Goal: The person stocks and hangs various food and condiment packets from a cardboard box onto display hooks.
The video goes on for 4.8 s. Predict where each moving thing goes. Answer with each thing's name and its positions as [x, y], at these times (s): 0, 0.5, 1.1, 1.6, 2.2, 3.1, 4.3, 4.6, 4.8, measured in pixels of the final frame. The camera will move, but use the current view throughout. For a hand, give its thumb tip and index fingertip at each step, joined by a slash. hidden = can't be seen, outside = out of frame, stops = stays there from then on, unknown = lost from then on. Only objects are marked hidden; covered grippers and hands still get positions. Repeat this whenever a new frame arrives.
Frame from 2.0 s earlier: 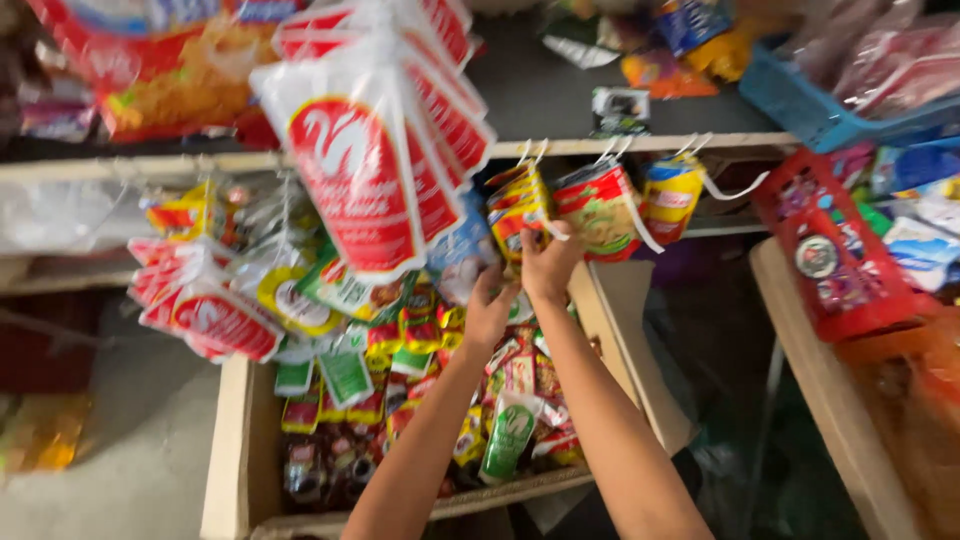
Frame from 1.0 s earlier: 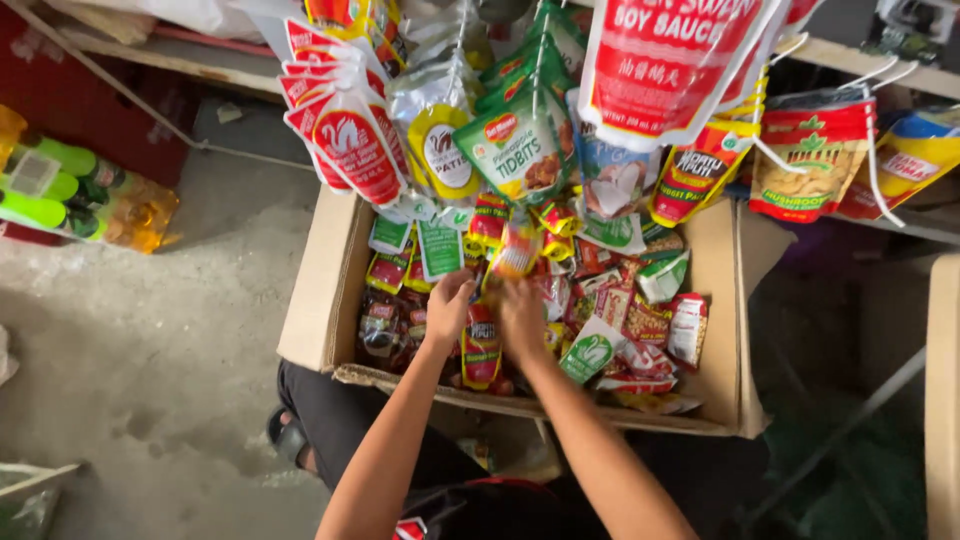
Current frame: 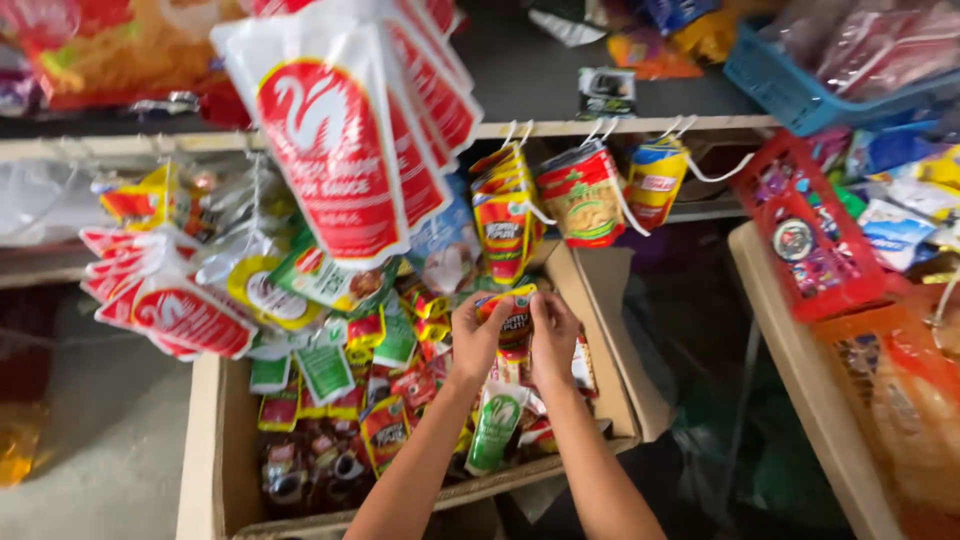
red and yellow Datu Puti pouch: [511, 326] [550, 261] [506, 229] [526, 229] [526, 229] [526, 229] [526, 229] hidden hidden
red and yellow Datu Puti pouch: hidden hidden hidden hidden [434, 321] [428, 388] [567, 263] [548, 240] [537, 244]
left hand: [508, 300]/[509, 301] [533, 237]/[536, 238] [508, 242]/[485, 229] [492, 321]/[482, 312] [433, 331]/[440, 326] [424, 370]/[424, 365] [555, 229]/[560, 225] [540, 229]/[543, 227] [518, 241]/[524, 243]
right hand: [538, 296]/[532, 293] [560, 235]/[554, 237] [521, 214]/[527, 216] [517, 295]/[525, 300] [430, 320]/[444, 322] [455, 410]/[450, 410] [590, 226]/[581, 230] [568, 216]/[565, 221] [557, 214]/[560, 213]

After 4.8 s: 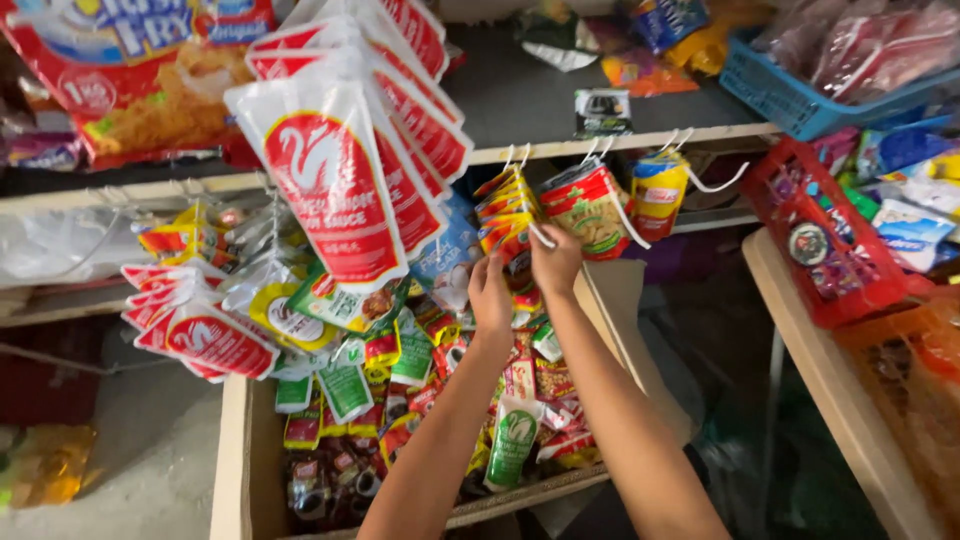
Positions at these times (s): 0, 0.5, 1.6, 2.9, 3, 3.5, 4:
red and yellow Datu Puti pouch: hidden hidden [417, 358] [517, 280] [508, 270] [488, 257] [488, 257]
red and yellow Datu Puti pouch: hidden [401, 314] [401, 314] [401, 314] [401, 314] [401, 314] [415, 349]
left hand: [495, 256]/[503, 257] [426, 361]/[426, 349] [422, 342]/[429, 353] [508, 275]/[504, 280] [503, 285]/[494, 273] [399, 373]/[394, 372] [407, 381]/[414, 371]
right hand: [531, 227]/[535, 226] [461, 345]/[469, 339] [451, 360]/[447, 355] [537, 253]/[536, 254] [528, 246]/[532, 250] [425, 357]/[429, 343] [430, 383]/[425, 377]

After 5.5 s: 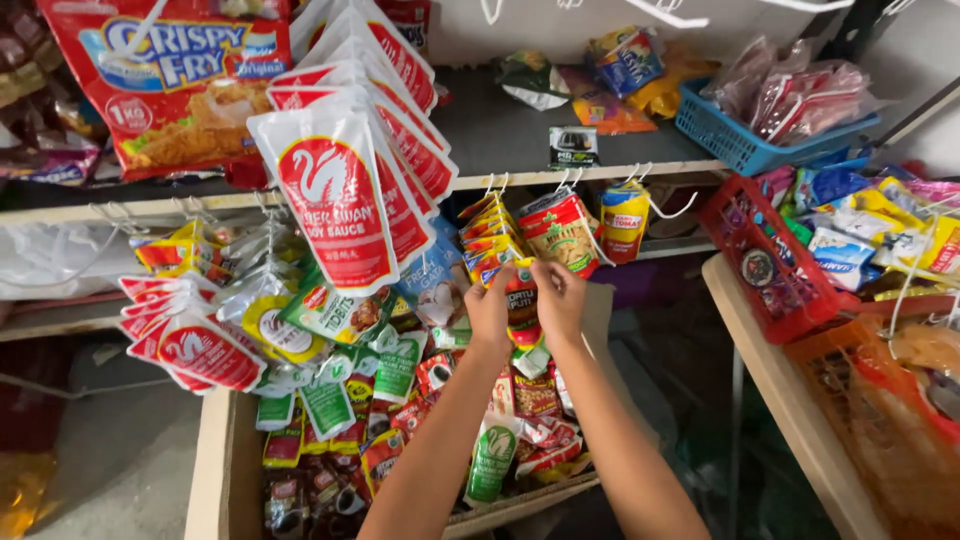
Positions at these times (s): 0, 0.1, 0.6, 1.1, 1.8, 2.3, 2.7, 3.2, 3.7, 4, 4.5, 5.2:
red and yellow Datu Puti pouch: [521, 305] [521, 303] [513, 303] [495, 286] stops
red and yellow Datu Puti pouch: [381, 457] [381, 457] [381, 457] [381, 457] [362, 473] [393, 442] [474, 356] [533, 316] [533, 285] [558, 279] stops
left hand: [508, 268]/[510, 266] [505, 264]/[509, 263] [498, 267]/[500, 266] [460, 318]/[447, 299] [362, 452]/[322, 439] [403, 441]/[404, 437] [489, 338]/[484, 339] [520, 284]/[514, 285] [488, 279]/[479, 285] [497, 336]/[494, 335] [539, 431]/[534, 429] [529, 422]/[496, 399]
right hand: [535, 265]/[531, 269] [536, 260]/[530, 266] [526, 264]/[523, 266] [494, 285]/[521, 266] [394, 458]/[399, 434] [426, 440]/[426, 434] [515, 335]/[509, 333] [541, 281]/[535, 284] [524, 250]/[536, 262] [545, 315]/[555, 315] [539, 422]/[537, 401] [548, 415]/[547, 405]

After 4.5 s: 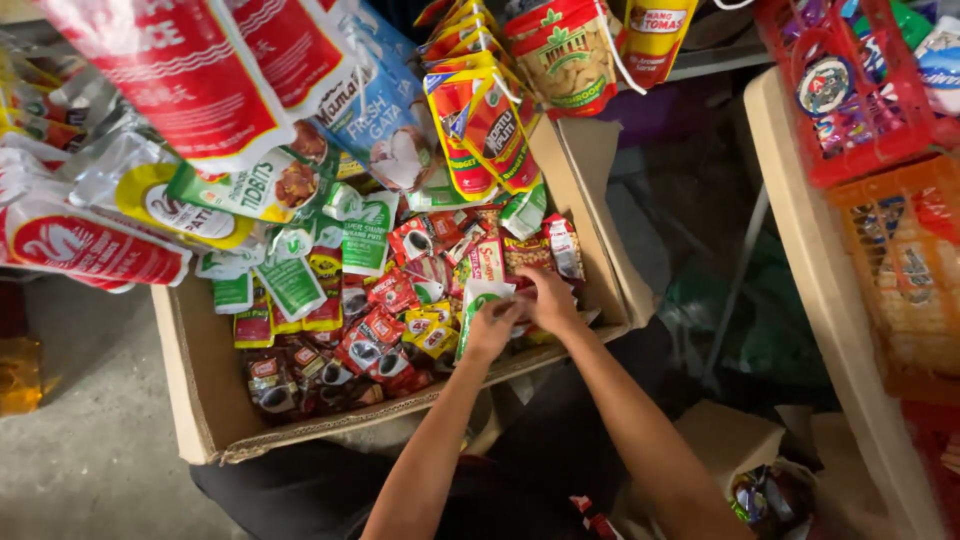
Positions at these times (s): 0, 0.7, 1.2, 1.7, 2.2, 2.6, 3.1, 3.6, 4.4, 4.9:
red Nagaraya cracker nuts bag: [526, 262] [520, 279] [509, 283] [462, 73] hidden hidden hidden hidden hidden hidden
left hand: [520, 305]/[515, 301] [505, 303]/[468, 278] [498, 282]/[500, 262] outside unknown
right hand: [520, 296]/[518, 274] [528, 290]/[527, 281] [537, 275]/[574, 237] outside unknown

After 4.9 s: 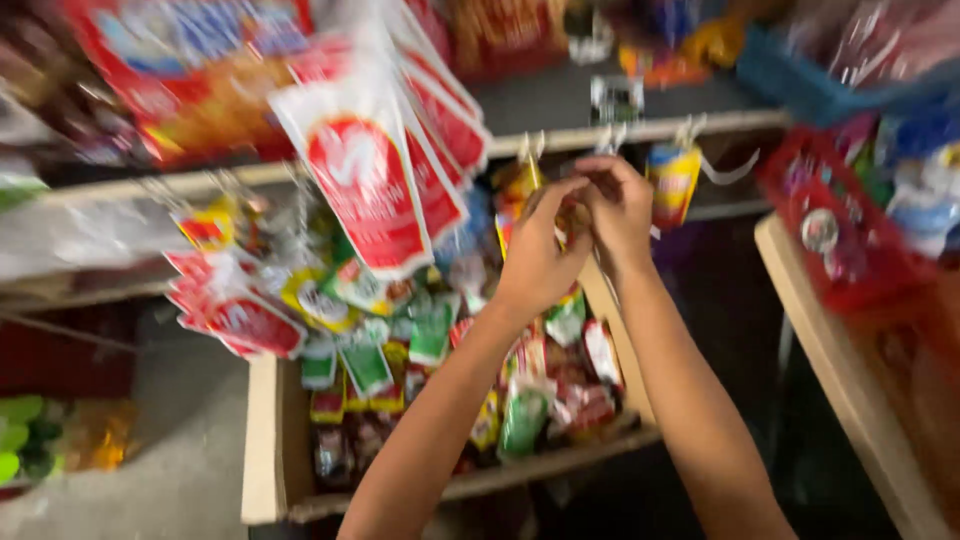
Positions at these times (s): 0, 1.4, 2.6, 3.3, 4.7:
red Nagaraya cracker nuts bag: hidden [556, 343] [593, 34] [553, 43] hidden
left hand: [580, 233]/[581, 177] [533, 345]/[532, 345] outside outside [549, 366]/[550, 360]
right hand: [582, 180]/[583, 168] [569, 342]/[590, 322] outside outside [568, 378]/[570, 362]

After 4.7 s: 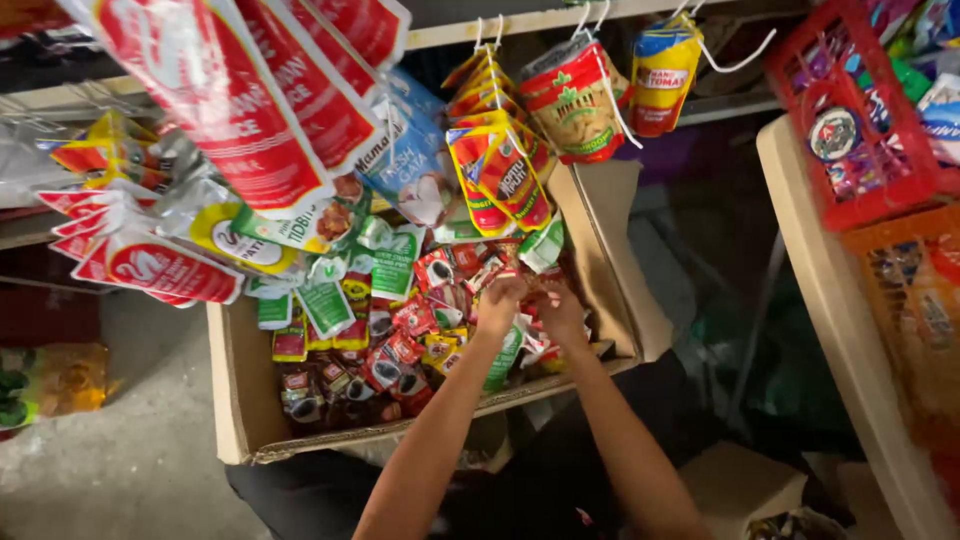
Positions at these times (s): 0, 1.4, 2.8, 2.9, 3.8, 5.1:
red Nagaraya cracker nuts bag: [533, 300] [487, 274] outside outside outside outside
left hand: [519, 288]/[522, 281] [454, 253]/[447, 235] unknown
right hand: [540, 299]/[543, 282] [521, 226]/[524, 221] outside outside unknown

